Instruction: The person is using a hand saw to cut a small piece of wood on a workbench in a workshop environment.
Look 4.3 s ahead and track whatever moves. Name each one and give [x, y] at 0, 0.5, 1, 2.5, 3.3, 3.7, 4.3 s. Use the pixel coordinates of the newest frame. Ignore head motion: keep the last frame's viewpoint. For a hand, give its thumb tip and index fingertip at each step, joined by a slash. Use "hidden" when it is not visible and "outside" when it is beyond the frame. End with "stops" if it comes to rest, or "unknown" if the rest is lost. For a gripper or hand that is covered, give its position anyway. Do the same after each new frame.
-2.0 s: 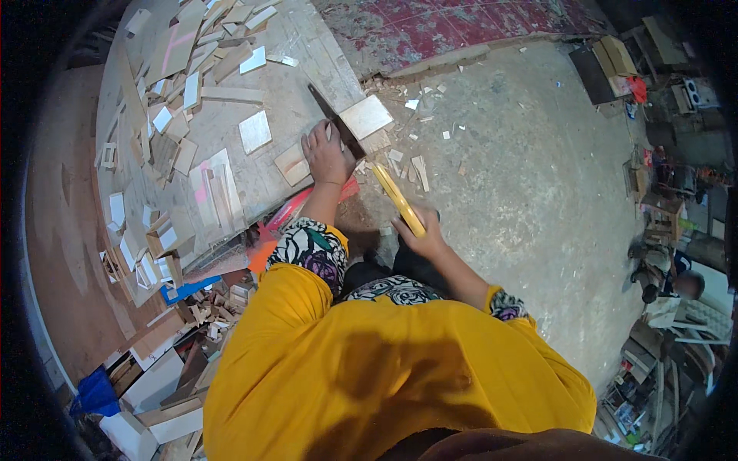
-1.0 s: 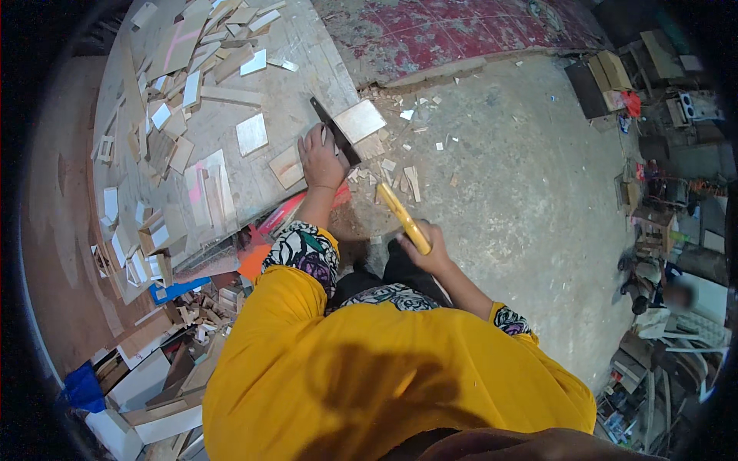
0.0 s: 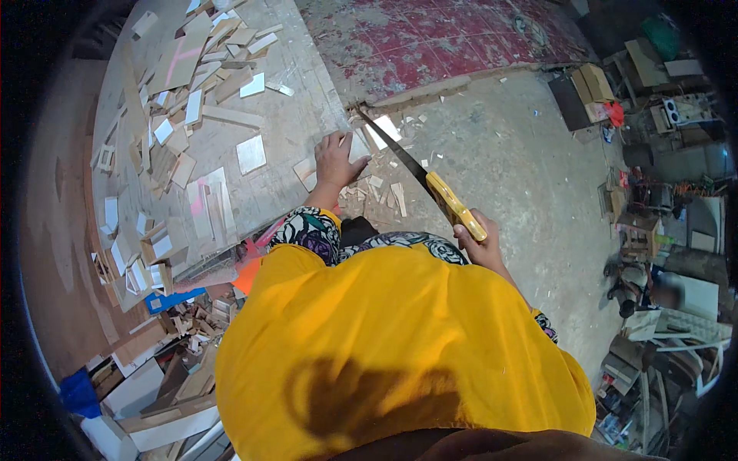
hand saw with yellow handle: [426, 179] [410, 182] [399, 181] [390, 190] [388, 182] [392, 187] [396, 196]
right hand: [454, 227]/[458, 226] [432, 232]/[443, 237] [416, 234]/[431, 230] [403, 246]/[416, 242] [404, 235]/[418, 232] [405, 246]/[419, 243] [408, 250]/[417, 250]

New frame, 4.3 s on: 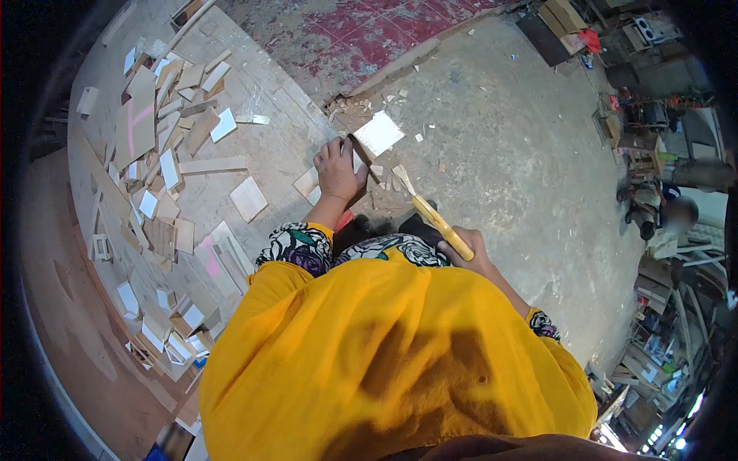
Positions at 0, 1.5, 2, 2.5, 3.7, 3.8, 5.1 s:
hand saw with yellow handle: [411, 196] [391, 170] [417, 190] [366, 140] [372, 138] [375, 146] [402, 167]
right hand: [437, 249]/[445, 245] [405, 211]/[409, 209] [442, 239]/[447, 238] [388, 178]/[392, 170] [388, 173]/[396, 167] [398, 181]/[406, 176] [427, 213]/[435, 208]

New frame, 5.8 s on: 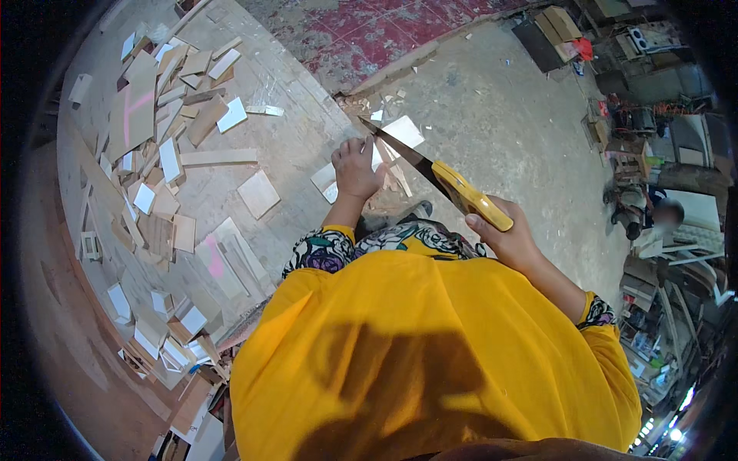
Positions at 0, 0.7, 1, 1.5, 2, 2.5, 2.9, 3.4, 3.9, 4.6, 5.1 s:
hand saw with yellow handle: [436, 173] [432, 170] [422, 159] [417, 159] [403, 144] [403, 166] [388, 180] [405, 169] [422, 176] [433, 178] [424, 158]
right hand: [467, 219]/[468, 213] [461, 215]/[461, 211] [445, 199]/[447, 191] [441, 201]/[445, 196] [428, 179]/[432, 171] [417, 210]/[421, 200] [403, 238]/[412, 222] [421, 203]/[431, 184] [443, 219]/[443, 197] [462, 218]/[460, 193] [445, 180]/[439, 161]

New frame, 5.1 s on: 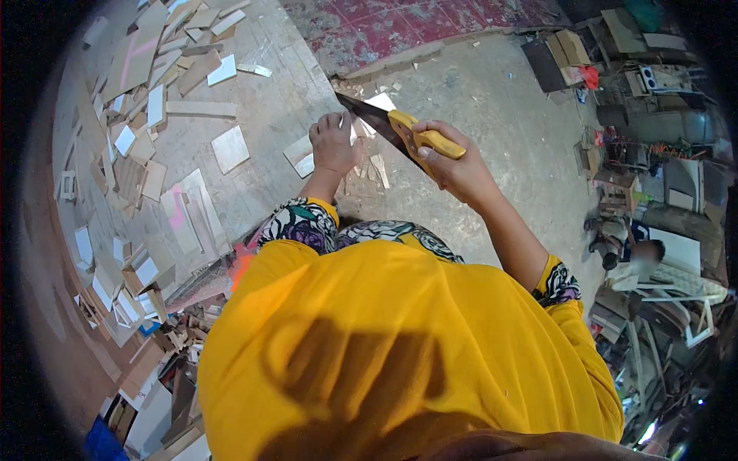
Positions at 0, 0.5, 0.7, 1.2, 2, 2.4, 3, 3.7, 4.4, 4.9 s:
hand saw with yellow handle: [399, 129] [420, 157] [390, 124] [417, 152] [404, 145] [383, 118] [408, 143] [382, 122] [374, 113] [423, 149]
right hand: [416, 153]/[414, 135] [448, 202]/[445, 174] [409, 156]/[407, 134] [441, 199]/[439, 171] [426, 186]/[425, 161] [395, 146]/[397, 125] [431, 181]/[428, 156] [393, 149]/[394, 131] [384, 137]/[387, 118] [452, 189]/[446, 162]

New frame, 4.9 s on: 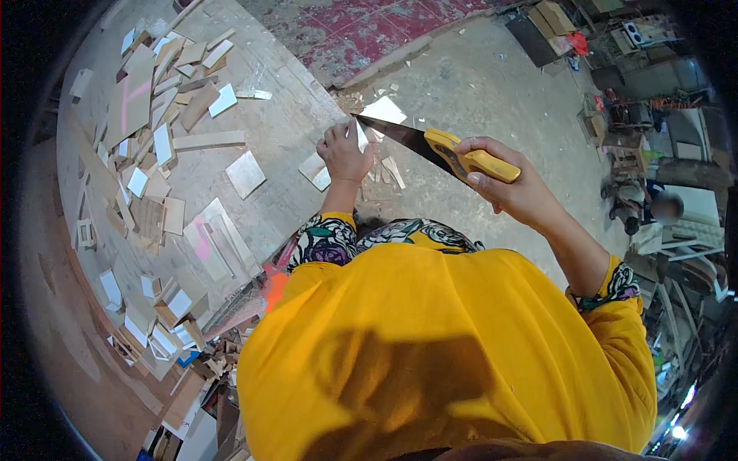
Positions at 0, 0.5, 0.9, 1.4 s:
hand saw with yellow handle: [432, 146] [380, 127] [422, 145] [383, 125]
right hand: [467, 179]/[456, 155] [391, 152]/[391, 137] [448, 177]/[442, 153] [397, 147]/[395, 131]

